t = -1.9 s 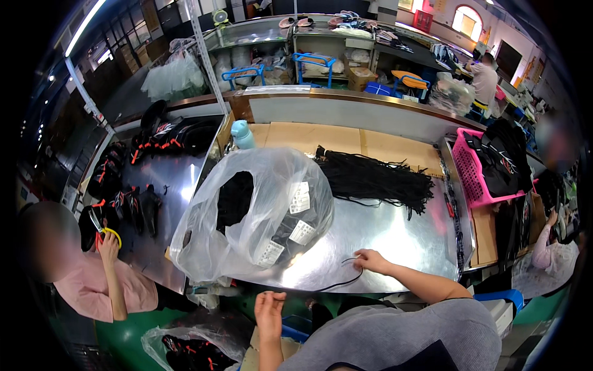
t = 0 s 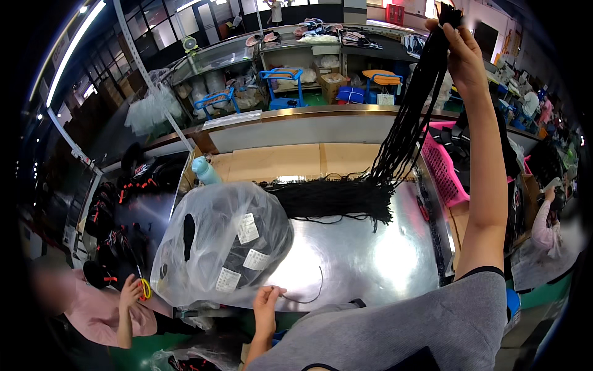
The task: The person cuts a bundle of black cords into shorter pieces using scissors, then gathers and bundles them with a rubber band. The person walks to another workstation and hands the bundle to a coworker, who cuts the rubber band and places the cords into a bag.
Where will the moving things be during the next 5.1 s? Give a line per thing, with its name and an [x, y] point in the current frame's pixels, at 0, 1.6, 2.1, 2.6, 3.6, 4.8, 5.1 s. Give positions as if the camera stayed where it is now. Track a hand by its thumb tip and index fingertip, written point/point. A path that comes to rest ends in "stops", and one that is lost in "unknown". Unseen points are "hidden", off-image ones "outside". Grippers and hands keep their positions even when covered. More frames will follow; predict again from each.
bundle of long black cords: [416, 104] hidden [295, 239] [211, 314] [195, 306] [219, 223] [247, 167]
single short black cord: [312, 300] [294, 304] [288, 311] [266, 319] [235, 309] [196, 335] [196, 325]
left hand: [277, 292]/[278, 291] [261, 292]/[266, 290] [253, 299]/[259, 297] [234, 303]/[240, 299] [226, 303]/[230, 300] [179, 327]/[182, 324] [182, 319]/[186, 316]

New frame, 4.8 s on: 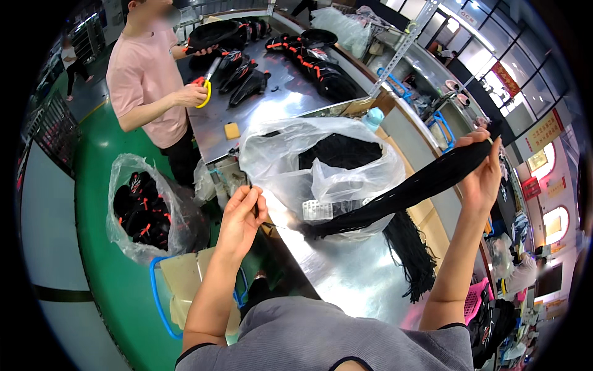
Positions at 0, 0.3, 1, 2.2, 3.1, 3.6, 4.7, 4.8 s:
bundle of long black cords: [415, 188] [451, 184] [505, 168] [486, 135] [444, 125] [456, 125] [500, 107] [501, 104]
single short black cord: [258, 215] [265, 208] hidden hidden [323, 249] [324, 227] [369, 180] [369, 181]
left hand: [253, 190]/[259, 192] [261, 187]/[267, 189] [304, 210]/[308, 213] [391, 232]/[388, 231] [347, 178]/[365, 194] [360, 190]/[365, 184] [390, 185]/[391, 172] [391, 185]/[392, 171]
right hand: [500, 138]/[486, 127] [537, 147]/[531, 140] unknown

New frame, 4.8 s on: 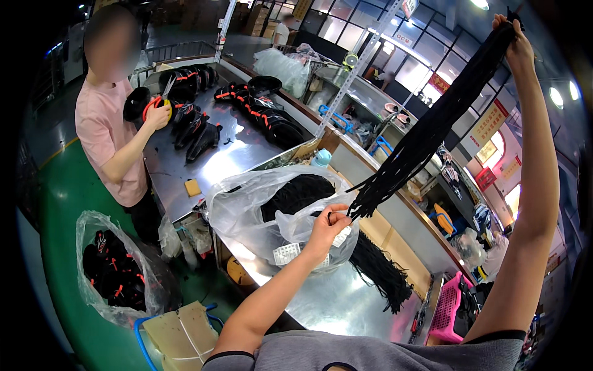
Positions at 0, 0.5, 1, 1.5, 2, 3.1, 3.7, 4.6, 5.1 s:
bundle of long black cords: [437, 123] [444, 107] [436, 105] [438, 109] [437, 97] [437, 103] [428, 99] [392, 110] [397, 121]
single short black cord: [329, 220] hidden hidden hidden hidden [301, 264] hidden hidden hidden
left hand: [348, 219]/[347, 207] [330, 181]/[341, 181] [344, 198]/[345, 191] [339, 199]/[342, 188] [337, 169]/[346, 178] [317, 190]/[327, 190] [374, 167]/[342, 105] [339, 200]/[341, 208] [319, 194]/[320, 209]
right hand: [511, 19]/[498, 15] [516, 7]/outside [512, 4]/outside unknown

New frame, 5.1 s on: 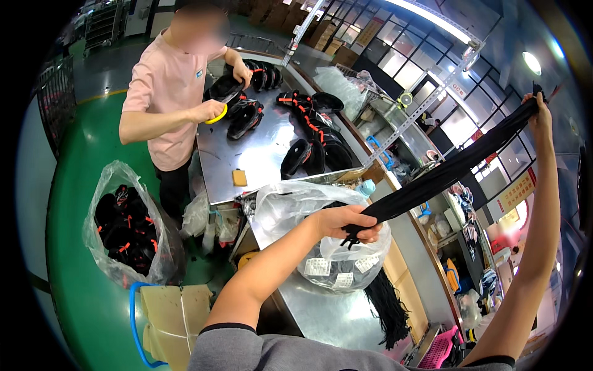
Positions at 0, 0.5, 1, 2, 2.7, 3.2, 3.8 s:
bundle of long black cords: [449, 172] [435, 152] [414, 149] [367, 193] [342, 225] [318, 223] [314, 229]
left hand: [376, 219]/[370, 231] [341, 214]/[348, 219] [316, 221]/[329, 224] [302, 167]/[306, 173] [277, 171]/[290, 184] [319, 192]/[324, 212] [322, 211]/[326, 234]
right hand: [535, 88]/[526, 90] [512, 87]/[504, 88] [497, 60]/[485, 59] [491, 186]/[480, 177] [449, 272]/[440, 269] [385, 262]/[384, 249] [347, 248]/[344, 230]

